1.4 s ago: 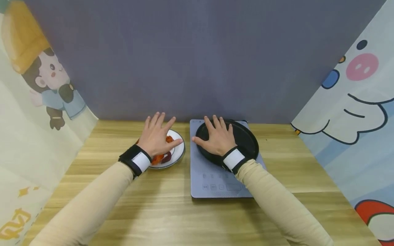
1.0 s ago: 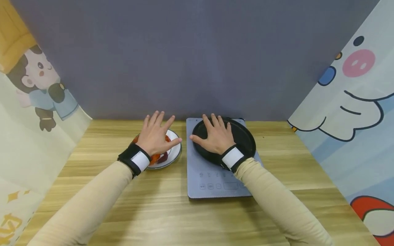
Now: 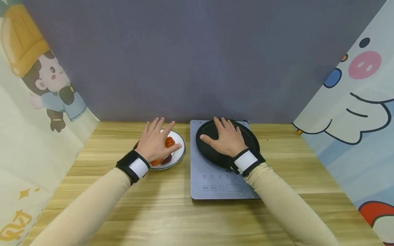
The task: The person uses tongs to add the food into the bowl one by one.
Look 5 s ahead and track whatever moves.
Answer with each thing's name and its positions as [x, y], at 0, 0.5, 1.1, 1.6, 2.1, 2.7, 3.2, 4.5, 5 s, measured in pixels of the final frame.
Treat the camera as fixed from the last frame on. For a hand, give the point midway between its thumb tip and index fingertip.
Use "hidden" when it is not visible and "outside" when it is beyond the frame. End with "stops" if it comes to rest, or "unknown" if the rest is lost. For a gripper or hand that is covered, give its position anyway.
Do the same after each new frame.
left hand: [177, 135] [172, 143] [158, 155] [144, 163] [129, 169] [122, 176] [117, 179] [117, 189] [117, 188]
right hand: [210, 127] [223, 132] [239, 150] [254, 164] [261, 177] [265, 187] [265, 193] stops

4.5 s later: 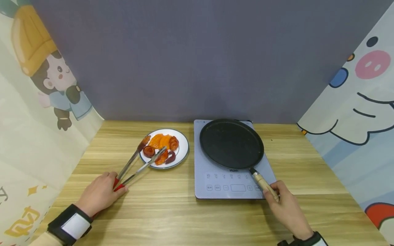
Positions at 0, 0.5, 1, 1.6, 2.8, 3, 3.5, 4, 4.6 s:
metal tongs with red handle: [130, 172] [130, 172] [129, 172] [129, 172] [129, 167] [131, 165] [137, 164] [143, 162] [146, 160]
left hand: [122, 187] [122, 186] [122, 186] [120, 184] [123, 175] [126, 173] [133, 172] [137, 173] [141, 169]

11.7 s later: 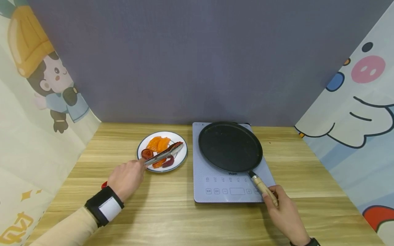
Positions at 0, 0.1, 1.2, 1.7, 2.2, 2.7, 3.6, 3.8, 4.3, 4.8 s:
metal tongs with red handle: [147, 163] [147, 162] [156, 156] [164, 154] [175, 155] [185, 153] [196, 153] [200, 152] [205, 149] [212, 144]
reddish-brown chicken wing: [177, 146] [177, 146] [188, 135] [197, 133] [209, 135] [217, 137] [226, 136] [229, 137] [232, 137] [235, 137]
left hand: [144, 169] [144, 169] [152, 161] [162, 161] [172, 162] [181, 160] [196, 159] [201, 158] [206, 154] [212, 149]

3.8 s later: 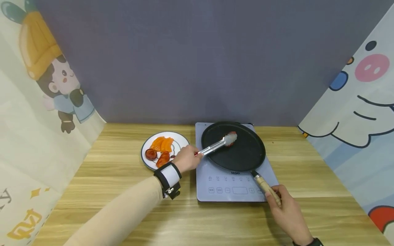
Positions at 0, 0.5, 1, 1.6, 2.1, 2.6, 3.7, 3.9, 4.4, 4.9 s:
metal tongs with red handle: [203, 152] [208, 149] [214, 144] [218, 143] [217, 142] [216, 144] [204, 145] [201, 146] [195, 155] [187, 160]
reddish-brown chicken wing: [231, 137] [234, 136] [237, 136] [240, 135] stops
left hand: [203, 157] [209, 154] [214, 149] [218, 146] [218, 146] [217, 149] [203, 151] [200, 152] [192, 163] [184, 169]

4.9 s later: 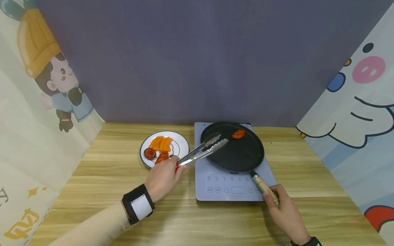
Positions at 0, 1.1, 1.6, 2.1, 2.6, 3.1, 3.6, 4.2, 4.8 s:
metal tongs with red handle: [187, 160] [169, 168] [155, 168] [142, 167] [137, 165] [136, 165] [136, 164] [140, 161] [141, 160]
left hand: [183, 168] [166, 175] [152, 174] [139, 175] [134, 174] [133, 173] [133, 172] [137, 169] [139, 168]

